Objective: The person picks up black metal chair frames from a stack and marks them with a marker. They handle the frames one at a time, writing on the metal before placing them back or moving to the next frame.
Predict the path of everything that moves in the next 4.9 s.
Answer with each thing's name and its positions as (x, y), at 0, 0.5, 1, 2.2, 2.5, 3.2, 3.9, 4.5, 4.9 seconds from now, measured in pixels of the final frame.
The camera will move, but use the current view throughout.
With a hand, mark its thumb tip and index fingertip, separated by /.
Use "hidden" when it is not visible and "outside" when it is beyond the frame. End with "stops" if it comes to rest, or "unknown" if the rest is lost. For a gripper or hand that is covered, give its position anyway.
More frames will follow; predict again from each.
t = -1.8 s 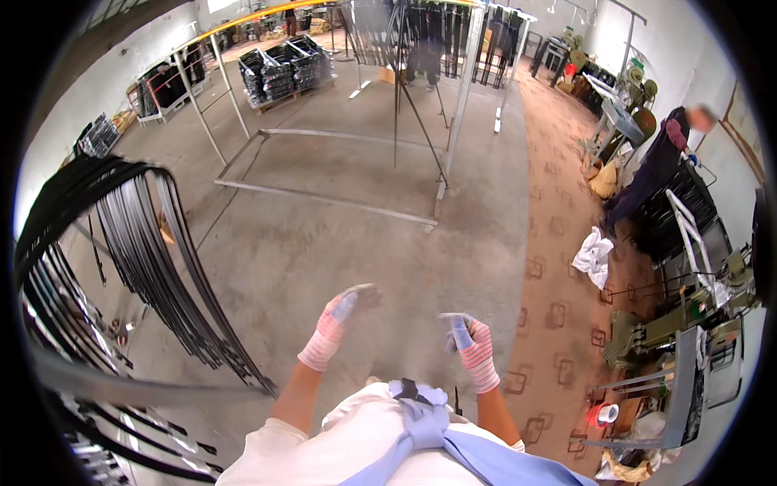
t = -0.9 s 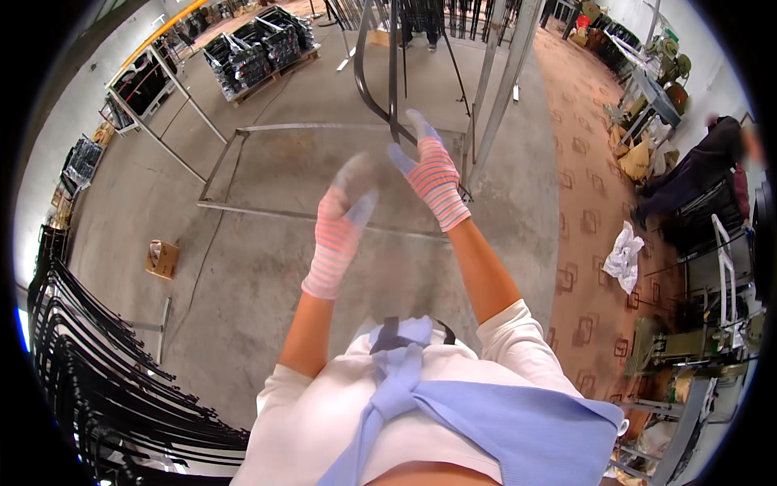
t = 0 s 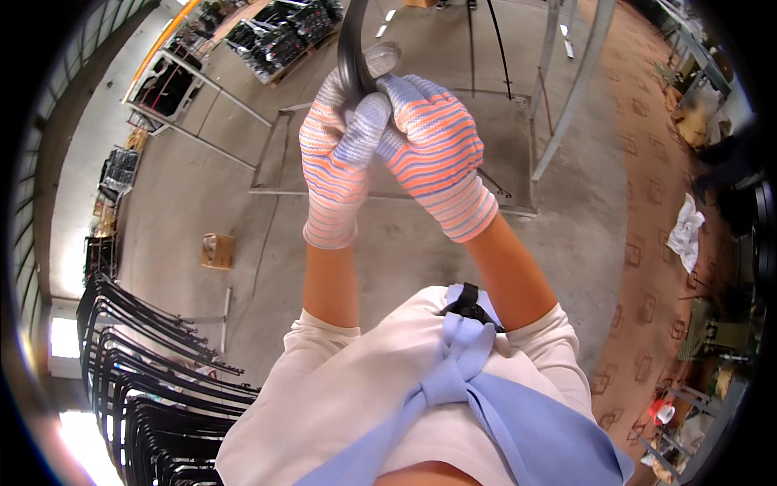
pair of black metal chair frames: (353, 43) (349, 29) (393, 35) outside outside (401, 21) (364, 35) hidden hidden
left hand: (386, 102)/(380, 58) (341, 82)/(326, 34) (362, 96)/(350, 48) (380, 101)/(398, 95) (389, 116)/(391, 99) (352, 110)/(382, 99) (370, 161)/(363, 135) (544, 406)/(551, 400) outside/(584, 485)
right hand: (368, 132)/(379, 92) (347, 128)/(361, 107) (371, 126)/(373, 103) (386, 144)/(395, 122) (387, 150)/(392, 129) (388, 133)/(401, 127) (415, 202)/(421, 185) (539, 436)/(538, 432) outside

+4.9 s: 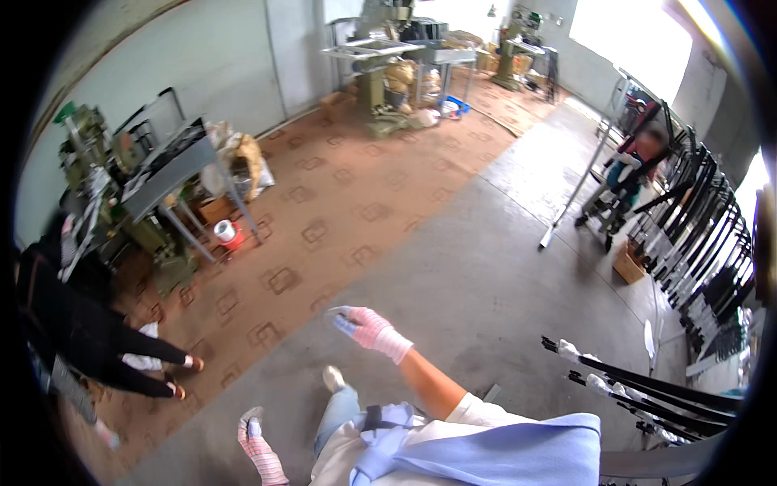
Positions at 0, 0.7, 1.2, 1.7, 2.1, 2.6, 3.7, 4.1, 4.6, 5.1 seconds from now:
left hand: (254, 419)/(255, 411) (435, 129)/(440, 130) (444, 124)/(444, 125) (480, 89)/(479, 90) (512, 90)/(513, 92) (508, 84)/(508, 85) (534, 60)/(532, 61) (539, 53)/(540, 57) (559, 63)/(559, 65) (554, 57)/(555, 58)
right hand: (337, 323)/(333, 318) (486, 202)/(482, 203) (510, 118)/(507, 118) (512, 93)/(510, 94) (544, 108)/(542, 110) (536, 81)/(534, 82) (561, 67)/(559, 68) (563, 64)/(559, 66) (575, 71)/(572, 73) (563, 61)/(561, 62)

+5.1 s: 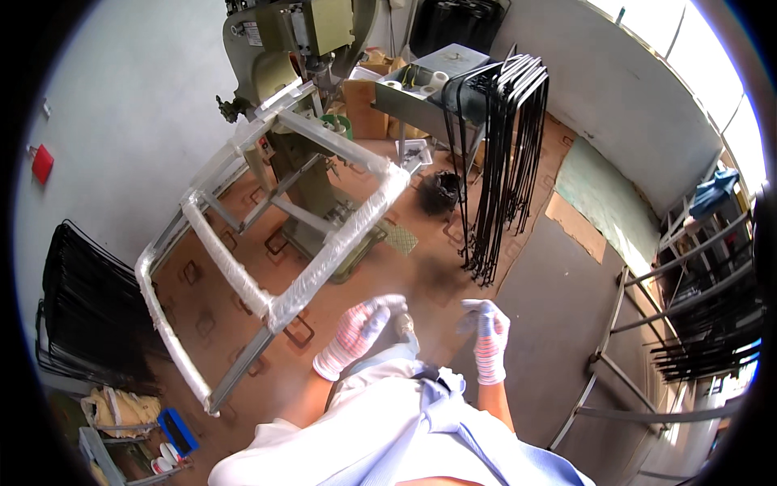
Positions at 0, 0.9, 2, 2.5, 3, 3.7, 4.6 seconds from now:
left hand: (385, 310)/(398, 299) (368, 197)/(358, 188) outside outside unknown
right hand: (486, 306)/(466, 307) (345, 155)/(333, 149) (181, 462)/(184, 465) unknown

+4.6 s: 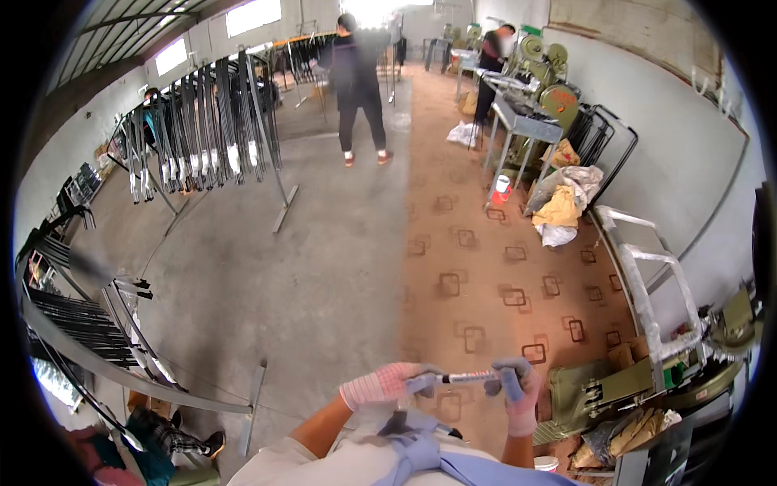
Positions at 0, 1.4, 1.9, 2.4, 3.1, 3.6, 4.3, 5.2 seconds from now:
white marker pen: (466, 377) (356, 106) (340, 88) (323, 73) (314, 63) (299, 62) (303, 50) (294, 77)
left hand: (431, 384)/(443, 379) (343, 115)/(346, 114) (318, 100)/(322, 102) (319, 80)/(319, 77) (297, 49)/(295, 48) (287, 46)/(285, 47) (298, 73)/(301, 73) (290, 77)/(294, 79)
right hand: (503, 373)/(497, 369) (352, 102)/(352, 106) (335, 91)/(334, 90) (321, 72)/(320, 73) (314, 63)/(312, 64) (299, 62)/(298, 64) (301, 52)/(304, 50) (291, 79)/(291, 75)

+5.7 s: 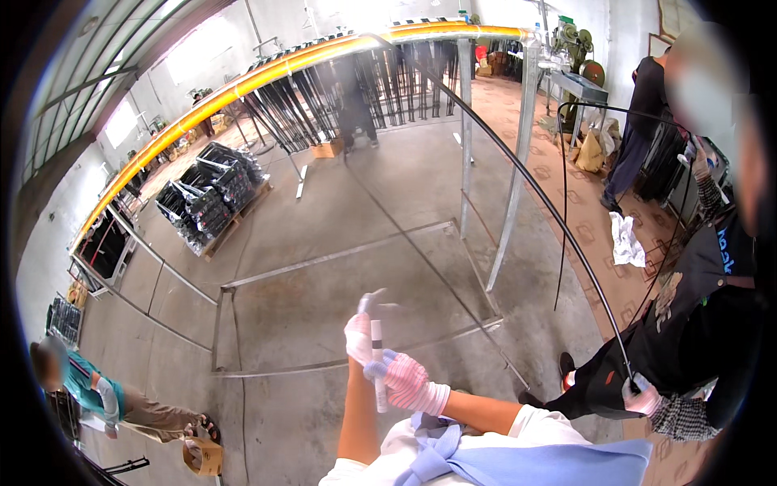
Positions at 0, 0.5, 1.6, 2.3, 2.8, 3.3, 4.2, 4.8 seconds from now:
white marker pen: (379, 358) (381, 335) (489, 327) (529, 314) (511, 299) (563, 265) (537, 249) (456, 272)
black metal chair frame: (507, 152) (507, 152) (507, 152) (507, 152) (507, 152) (507, 152) (461, 127) (412, 144)
left hand: (378, 313)/(378, 299) (378, 283)/(363, 278) (458, 366)/(463, 376) (492, 338)/(512, 357) (484, 336)/(492, 353) (359, 374)/(361, 371) (348, 371)/(351, 381) (349, 341)/(357, 355)
right hand: (375, 383)/(365, 371) (384, 361)/(369, 339) (468, 341)/(464, 360) (520, 291)/(516, 318) (498, 289)/(492, 313) (538, 256)/(522, 234) (538, 234)/(530, 244) (462, 261)/(453, 268)

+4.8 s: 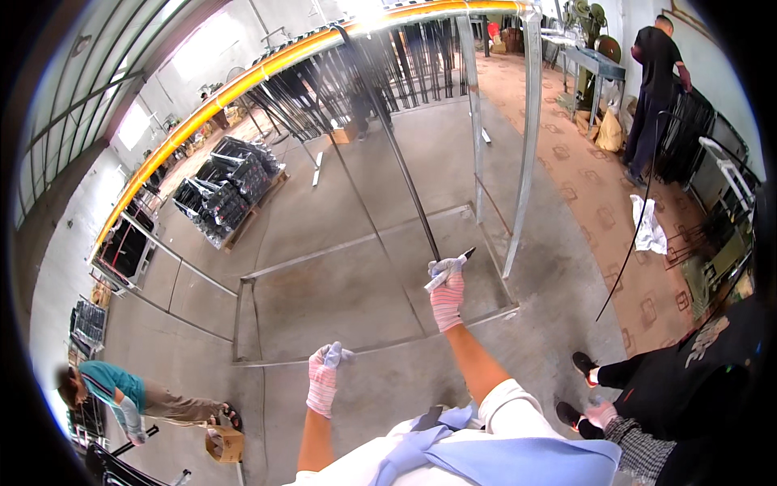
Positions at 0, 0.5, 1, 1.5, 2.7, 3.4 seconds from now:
white marker pen: (448, 271) (413, 272) (426, 232) (476, 172) (456, 176) hidden
black metal chair frame: (391, 140) (380, 180) (340, 142) (301, 71) (308, 61) (305, 64)
left hand: (337, 345)/(346, 357) (332, 357)/(341, 354) (318, 234)/(322, 221) (309, 117)/(306, 109) (315, 115)/(312, 111) (303, 85)/(294, 77)
right hand: (454, 259)/(444, 267) (406, 281)/(411, 270) (410, 239)/(415, 232) (456, 189)/(461, 173) (434, 197)/(436, 178) (429, 202)/(430, 184)

